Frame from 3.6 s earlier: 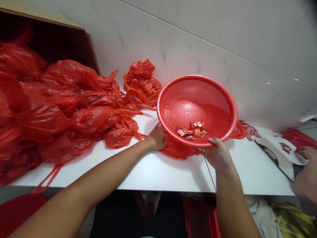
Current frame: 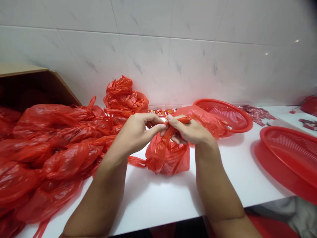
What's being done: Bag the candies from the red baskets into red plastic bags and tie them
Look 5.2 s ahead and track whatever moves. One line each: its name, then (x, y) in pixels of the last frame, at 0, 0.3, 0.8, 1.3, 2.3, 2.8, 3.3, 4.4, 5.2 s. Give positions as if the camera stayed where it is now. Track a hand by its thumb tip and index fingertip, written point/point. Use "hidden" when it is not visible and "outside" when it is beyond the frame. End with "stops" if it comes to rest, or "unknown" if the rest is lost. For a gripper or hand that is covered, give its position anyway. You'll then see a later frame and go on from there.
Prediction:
red plastic bag: (167, 152) (172, 144) (162, 156) (157, 129) hidden hidden hidden hidden hidden
red plastic bag: (203, 120) (203, 120) (203, 120) (203, 120) (203, 120) (203, 120) (203, 120) (169, 129) (164, 130)
left hand: (167, 125)/(165, 127) (173, 141)/(173, 113) (169, 119)/(169, 127) (141, 115)/(142, 123) unknown
right hand: (165, 114)/(164, 133) (172, 119)/(172, 131) (168, 125)/(166, 128) (194, 120)/(200, 130) (220, 119)/(212, 120) unknown

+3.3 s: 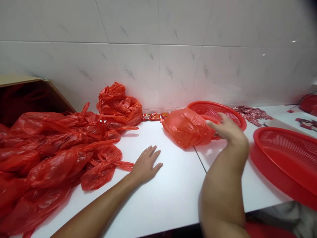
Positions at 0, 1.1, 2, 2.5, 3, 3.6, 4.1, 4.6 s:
red plastic bag: (187, 128) (155, 135) (152, 136) (147, 141) (146, 147) (156, 148) (163, 164) (168, 176)
red plastic bag: hidden hidden hidden hidden hidden (141, 103) (156, 116) (156, 116)
left hand: (161, 163)/(160, 151) (147, 156)/(144, 146) (146, 159)/(146, 153) unknown
right hand: (210, 120)/(218, 115) (175, 147)/(171, 142) (151, 170)/(147, 172) (139, 190)/(139, 187) (140, 183)/(141, 181) (174, 141)/(176, 147) (224, 110)/(223, 110) unknown

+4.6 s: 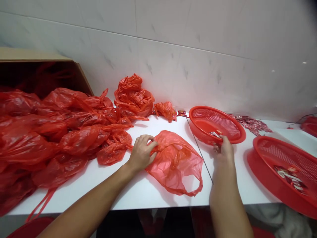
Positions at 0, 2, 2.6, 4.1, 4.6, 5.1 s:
round red mesh basket: hidden (166, 90) (199, 91) (223, 105) (213, 122) (210, 122)
red plastic bag: (173, 162) (174, 169) (164, 146) (165, 147) (168, 147) (168, 148)
left hand: (155, 149)/(157, 146) (153, 141)/(151, 142) (145, 136)/(142, 134) (146, 134)/(146, 135) (148, 134)/(148, 135) (157, 147)/(147, 137)

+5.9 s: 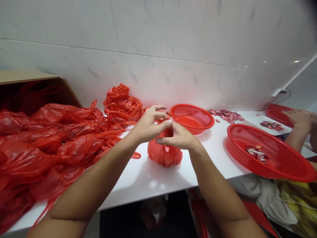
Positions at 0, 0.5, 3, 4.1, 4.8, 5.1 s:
red plastic bag: (165, 151) (163, 159) (33, 111) stops
red plastic bag: (154, 114) (154, 114) (154, 114) (164, 122) (154, 135) (152, 130)
left hand: (172, 122)/(168, 126) (161, 134)/(160, 135) unknown
right hand: (159, 137)/(160, 129) (163, 126)/(163, 138) (176, 135)/(177, 137) (170, 139)/(180, 124) (164, 145)/(167, 133) (164, 148)/(162, 148)

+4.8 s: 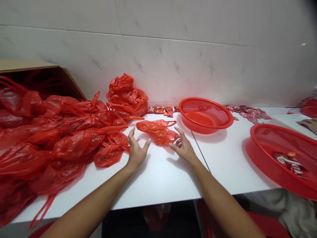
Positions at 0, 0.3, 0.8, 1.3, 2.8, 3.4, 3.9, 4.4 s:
red plastic basket with handles: (286, 157) (286, 157) (286, 157) (286, 157) (286, 157) (306, 156) (297, 155) (297, 155)
red plastic bag: (158, 132) (156, 126) (163, 135) (160, 137) (171, 153) (178, 154) stops
left hand: (150, 139)/(137, 128) (160, 148)/(167, 138) (153, 143)/(150, 141) unknown
right hand: (169, 145)/(173, 131) (169, 148)/(167, 148) (190, 135)/(188, 129) (165, 145)/(161, 143) (251, 161)/(256, 162) (307, 181)/(293, 172) (286, 182)/(270, 177) (219, 154)/(216, 155)

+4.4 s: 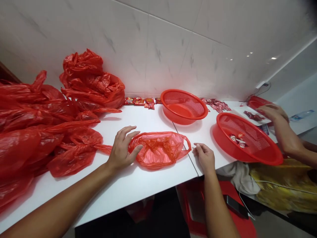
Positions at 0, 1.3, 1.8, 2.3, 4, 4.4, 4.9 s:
red plastic basket with handles: (246, 139) (246, 139) (235, 125) (218, 105) hidden (254, 145) (254, 145)
red plastic bag: (158, 149) (158, 149) (159, 150) (157, 151) (154, 149) (153, 147) (148, 148)
left hand: (142, 146)/(141, 134) (137, 139)/(135, 133) (140, 143)/(136, 135) (136, 141)/(135, 136) (131, 149)/(122, 133) (120, 140)/(121, 124) (108, 134)/(114, 137)
right hand: (197, 145)/(194, 145) (257, 158)/(236, 156) unknown

